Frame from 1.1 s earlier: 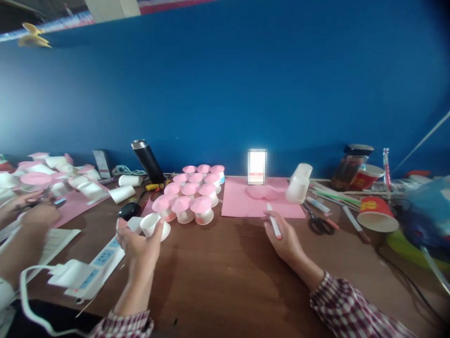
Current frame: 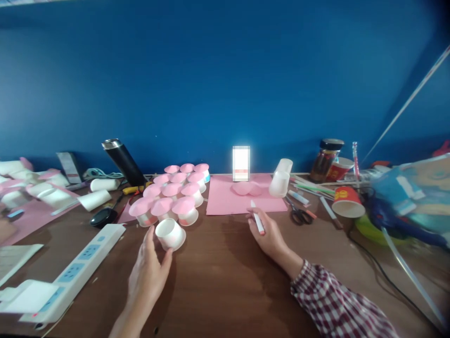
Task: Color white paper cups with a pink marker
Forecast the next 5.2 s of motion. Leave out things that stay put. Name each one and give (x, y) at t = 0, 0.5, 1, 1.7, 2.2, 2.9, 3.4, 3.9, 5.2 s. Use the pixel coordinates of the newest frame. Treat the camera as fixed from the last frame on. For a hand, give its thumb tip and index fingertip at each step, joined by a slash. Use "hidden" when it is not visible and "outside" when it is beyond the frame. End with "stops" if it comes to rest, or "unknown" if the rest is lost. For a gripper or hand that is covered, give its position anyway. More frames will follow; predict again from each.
white marker with pink end: (257, 220) (260, 217) (303, 181) (294, 184) (278, 207) (280, 202) (281, 198) (278, 208) (299, 187)
white paper cup: (278, 185) (278, 185) (278, 185) (273, 188) (261, 206) (277, 200) (267, 207) hidden (257, 215)
white paper cup: hidden hidden hidden hidden (247, 215) (256, 217) (247, 203) (254, 209) (280, 185)
left hand: (171, 245)/(153, 226) (233, 257)/(220, 227) (259, 229)/(256, 213) (258, 220)/(254, 211) (255, 218)/(256, 212) (253, 219)/(257, 214) (238, 211)/(239, 210) (243, 213)/(245, 212) (247, 215)/(243, 208)
right hand: (252, 220)/(248, 211) (254, 215)/(250, 207) (282, 185)/(298, 172) (272, 187)/(288, 175) (262, 205)/(273, 195) (279, 198)/(287, 188) (264, 210)/(272, 196) (253, 226)/(264, 199) (278, 190)/(298, 175)

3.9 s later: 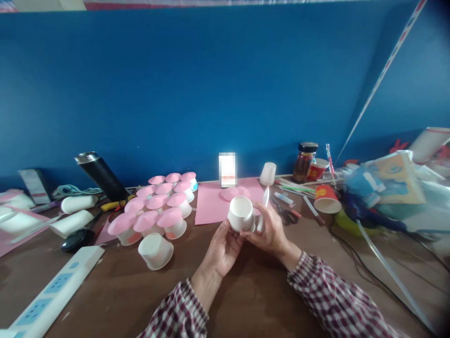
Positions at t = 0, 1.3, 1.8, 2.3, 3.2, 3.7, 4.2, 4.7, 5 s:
white marker with pink end: (263, 211) (282, 189) (264, 210) (270, 208) (258, 222) (258, 227) stops
white paper cup: hidden (245, 220) (244, 220) (247, 221) (231, 214) (232, 214) (231, 215) (230, 218) (231, 219)
white paper cup: (241, 215) (263, 189) stops
left hand: (231, 220)/(232, 219) (235, 221)/(231, 214) (232, 222)/(232, 215) (245, 227)/(242, 218) (224, 215)/(238, 211) (221, 214)/(239, 214) (222, 214)/(234, 210) (218, 215)/(231, 215) (221, 216)/(232, 219)
right hand: (241, 232)/(250, 204) (264, 194)/(281, 177) (248, 218)/(256, 196) (253, 216)/(264, 194) (245, 229)/(248, 211) (245, 232)/(243, 220) (253, 235)/(250, 217) (249, 227)/(248, 223) (247, 229)/(248, 228)

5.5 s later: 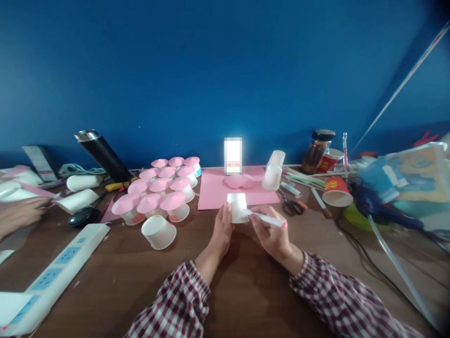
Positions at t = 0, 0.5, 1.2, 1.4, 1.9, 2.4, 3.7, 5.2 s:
right hand: (254, 215)/(252, 213) (253, 215)/(252, 213) (252, 216)/(251, 216) (253, 216)/(251, 218) (252, 218)/(252, 224) (254, 215)/(253, 215) (257, 212)/(256, 212) (261, 209)/(259, 212)

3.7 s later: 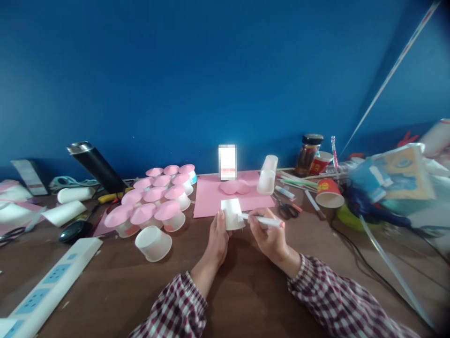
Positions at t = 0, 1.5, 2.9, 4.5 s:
white marker with pink end: (264, 221) (266, 217) (266, 219) (259, 230)
left hand: (223, 211)/(233, 213) (222, 210)/(235, 209) (222, 209)/(235, 210) (223, 208)/(227, 206)
right hand: (251, 218)/(251, 218) (255, 215)/(254, 217) (256, 215)/(256, 220) (247, 228)/(245, 230)

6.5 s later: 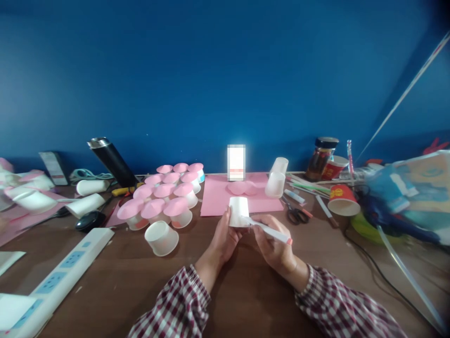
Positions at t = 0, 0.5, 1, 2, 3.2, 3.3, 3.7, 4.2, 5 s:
left hand: (230, 206)/(242, 207) (232, 206)/(241, 209) (226, 206)/(240, 209) (230, 208)/(240, 212) (229, 208)/(239, 212) (227, 207)/(238, 209) (227, 207)/(238, 208) (227, 207)/(239, 210) (234, 210)/(243, 217)

